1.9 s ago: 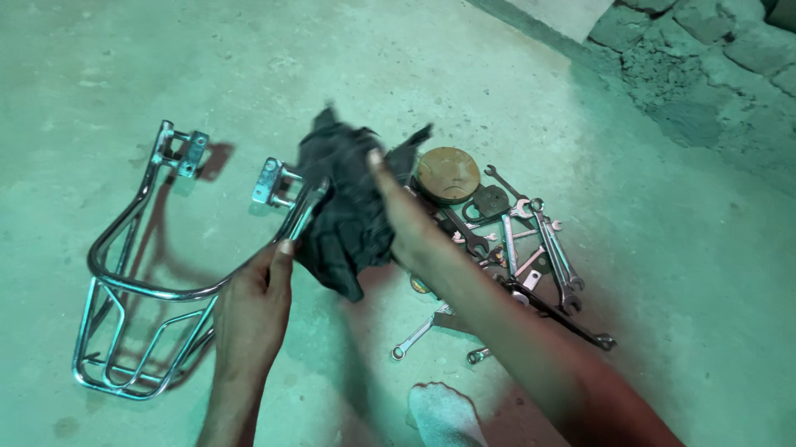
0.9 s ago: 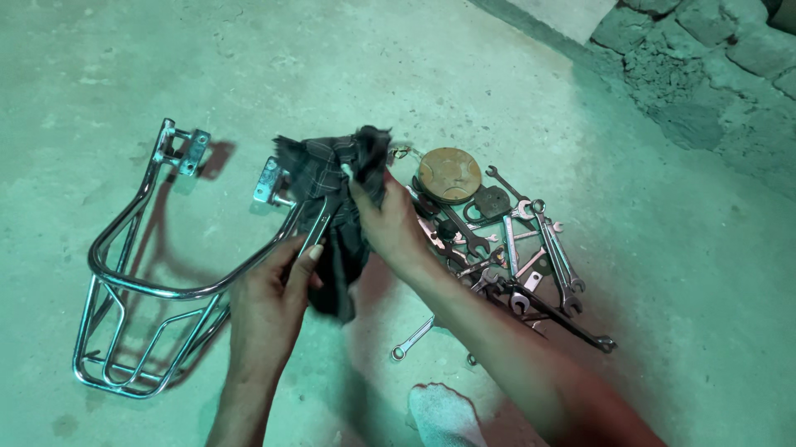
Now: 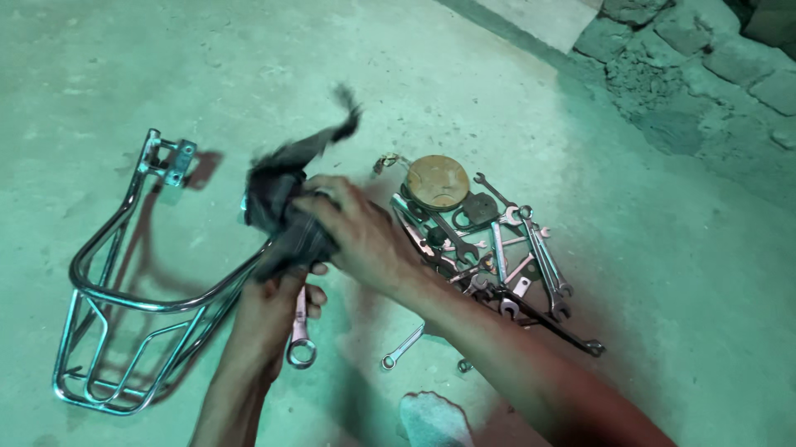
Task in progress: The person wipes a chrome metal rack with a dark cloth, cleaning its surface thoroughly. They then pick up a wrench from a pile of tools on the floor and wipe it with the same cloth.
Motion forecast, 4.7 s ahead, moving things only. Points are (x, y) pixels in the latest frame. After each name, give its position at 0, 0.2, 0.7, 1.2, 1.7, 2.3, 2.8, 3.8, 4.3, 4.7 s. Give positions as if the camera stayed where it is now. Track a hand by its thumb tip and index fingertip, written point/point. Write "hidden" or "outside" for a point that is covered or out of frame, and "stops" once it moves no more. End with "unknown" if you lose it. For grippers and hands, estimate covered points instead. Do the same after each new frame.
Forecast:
dark checked cloth: (289, 209) (313, 199) (338, 157) (294, 221) (305, 215) (287, 233) (303, 225) (323, 163) (323, 181) (303, 196)
large chrome combination wrench: (300, 296) (311, 282) (292, 263) (292, 293) (295, 298) (283, 294) (285, 285) (317, 272) (292, 278) (279, 277)
left hand: (304, 269)/(308, 240) (311, 266)/(313, 245) (293, 274)/(259, 241) (283, 264)/(255, 235) (293, 253)/(290, 236) (278, 242)/(270, 234) (249, 228)/(284, 224) (314, 277)/(300, 239) (276, 249)/(299, 241) (227, 238)/(291, 250)
right hand: (335, 248)/(307, 206) (355, 220)/(335, 176) (395, 137)/(355, 127) (331, 202)/(315, 223) (347, 202)/(343, 161) (297, 255)/(295, 248) (323, 217)/(315, 187) (352, 206)/(321, 165) (345, 215)/(317, 194) (337, 234)/(299, 222)

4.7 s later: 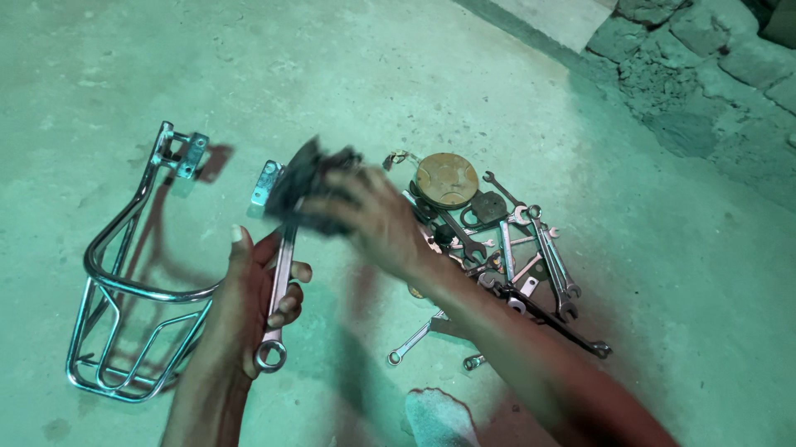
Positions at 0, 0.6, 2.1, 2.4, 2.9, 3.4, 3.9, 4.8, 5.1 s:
dark checked cloth: (308, 189) (312, 166) (304, 163) (318, 156) (331, 142) (317, 137) (344, 161) (293, 203) (294, 184)
large chrome combination wrench: (284, 271) (296, 268) (284, 228) (291, 227) (294, 220) (288, 218) (285, 219) (272, 254) (279, 244)
left hand: (232, 230)/(295, 243) (214, 230)/(314, 239) (211, 234)/(277, 245) (199, 242)/(286, 239) (213, 243)/(288, 238) (224, 245)/(281, 237) (249, 248)/(273, 242) (214, 242)/(266, 277) (203, 244)/(280, 258)
right hand: (341, 228)/(304, 215) (343, 201)/(313, 172) (331, 206)/(298, 179) (336, 195)/(305, 177) (346, 179)/(320, 151) (348, 184)/(312, 148) (351, 145)/(347, 137) (336, 229)/(295, 214) (338, 210)/(297, 201)

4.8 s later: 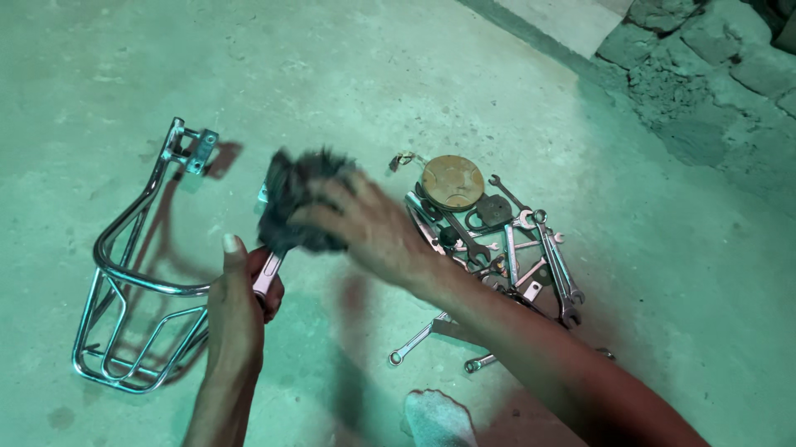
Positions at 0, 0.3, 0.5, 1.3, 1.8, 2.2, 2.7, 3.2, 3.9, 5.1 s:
dark checked cloth: (301, 199) (302, 180) (300, 164) (262, 218) (288, 180) (275, 193) (309, 171) (326, 165) (273, 228) (249, 230)
large chrome combination wrench: (280, 248) (287, 239) (287, 232) (276, 221) (287, 230) (277, 227) (291, 232) (302, 232) (303, 233) (271, 239)
left hand: (224, 234)/(274, 271) (214, 236)/(288, 253) (199, 248)/(291, 248) (167, 250)/(280, 251) (183, 249)/(289, 265) (175, 251)/(285, 258) (199, 242)/(294, 245) (222, 244)/(307, 250) (218, 240)/(297, 268) (180, 245)/(274, 271)
right hand: (343, 225)/(303, 209) (345, 207)/(305, 197) (344, 198)/(303, 187) (310, 239)/(285, 237) (325, 207)/(296, 205) (306, 213)/(285, 217) (331, 204)/(307, 195) (347, 193)/(317, 178) (327, 246)/(288, 238) (313, 252)/(266, 238)

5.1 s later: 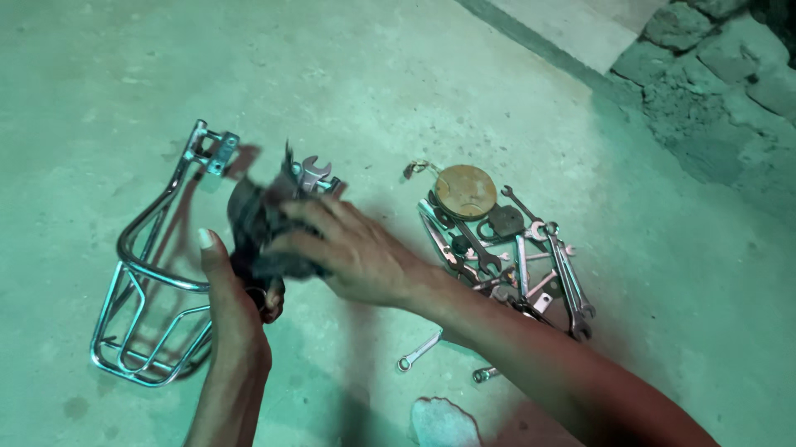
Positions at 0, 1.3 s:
dark checked cloth: (266, 223) (365, 192)
large chrome combination wrench: (286, 233) (330, 218)
left hand: (200, 235)/(287, 265) (326, 266)/(315, 237)
right hand: (326, 247)/(283, 232) (365, 165)/(367, 169)

